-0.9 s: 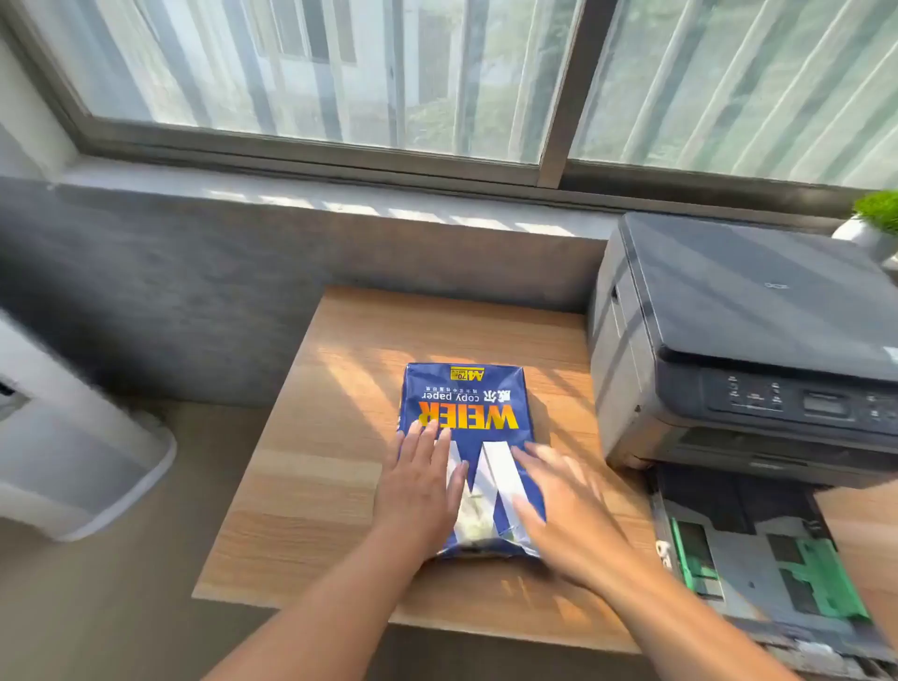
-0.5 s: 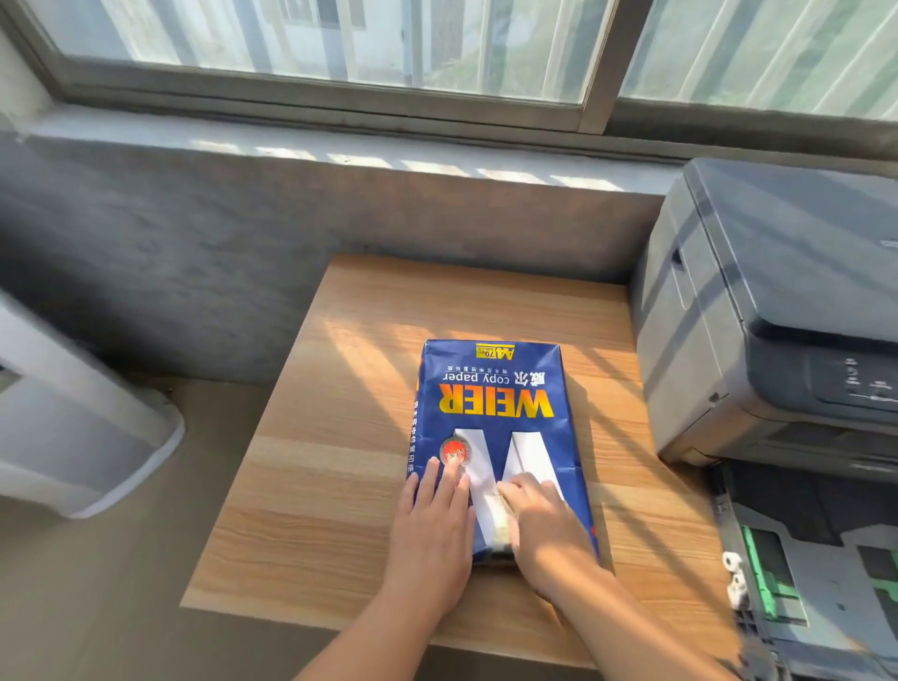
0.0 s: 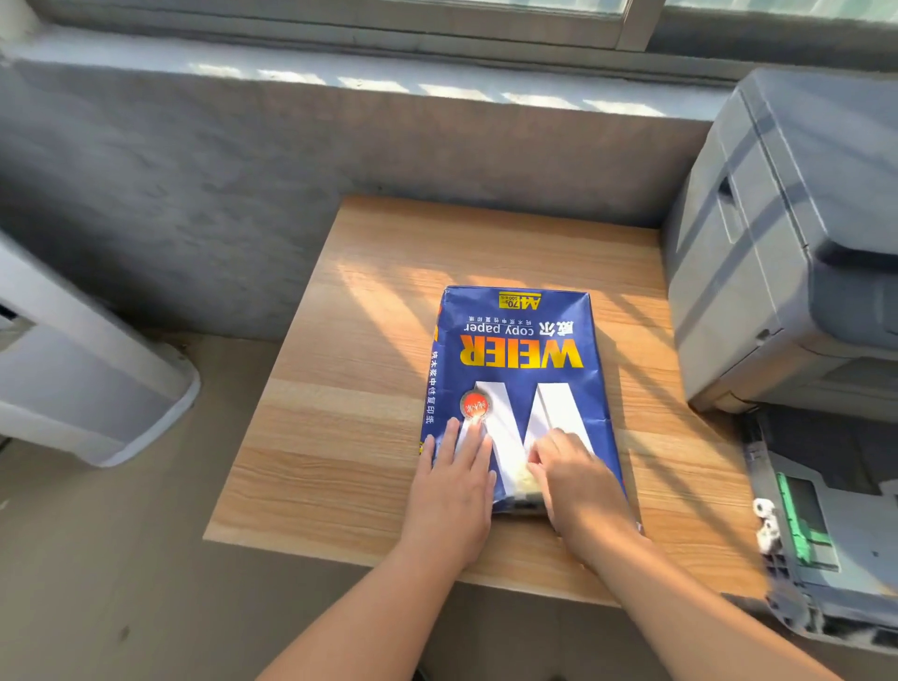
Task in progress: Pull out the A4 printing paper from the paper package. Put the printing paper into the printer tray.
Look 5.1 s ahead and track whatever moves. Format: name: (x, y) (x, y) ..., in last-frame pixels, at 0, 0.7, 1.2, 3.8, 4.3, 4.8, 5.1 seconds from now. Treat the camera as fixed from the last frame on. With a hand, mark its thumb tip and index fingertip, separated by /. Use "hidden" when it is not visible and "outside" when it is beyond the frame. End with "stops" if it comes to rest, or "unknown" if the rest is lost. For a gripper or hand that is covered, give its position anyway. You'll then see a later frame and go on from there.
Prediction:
blue WEIER copy paper package: (519, 393) (520, 398) (518, 394) hidden (489, 400) stops
right hand: (535, 469)/(538, 470) (589, 531)/(607, 512) (586, 512)/(584, 514) unknown

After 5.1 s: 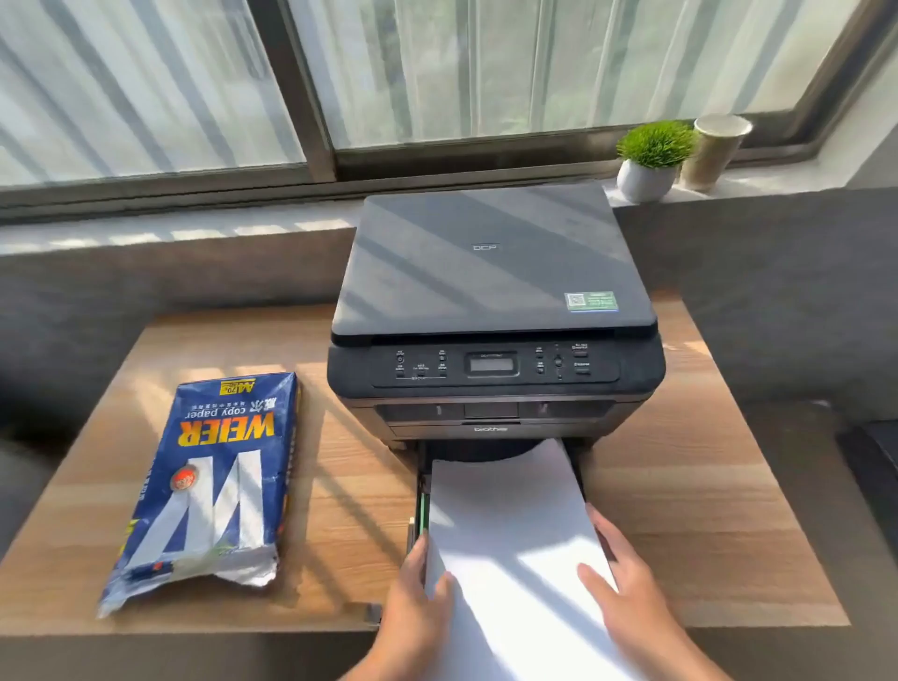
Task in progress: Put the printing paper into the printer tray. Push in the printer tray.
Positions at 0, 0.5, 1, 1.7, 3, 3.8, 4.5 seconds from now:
stack of white A4 paper: (522, 569) (510, 558) (494, 495) (492, 488) (492, 488) (492, 488) hidden
printer paper tray with green guides: (505, 522) (505, 522) (505, 522) (504, 532) (504, 533) (503, 521) (493, 447)
left hand: (453, 575)/(428, 534) (441, 569)/(419, 534) (438, 571)/(422, 534) (417, 523)/(416, 510) (424, 539)/(433, 508) (448, 659)/(451, 617) (456, 481)/(456, 444)
right hand: (582, 575)/(577, 514) (573, 559)/(570, 513) (552, 480)/(560, 442) (578, 531)/(581, 533) (576, 531)/(576, 538) (574, 650)/(560, 613) (526, 491)/(522, 451)

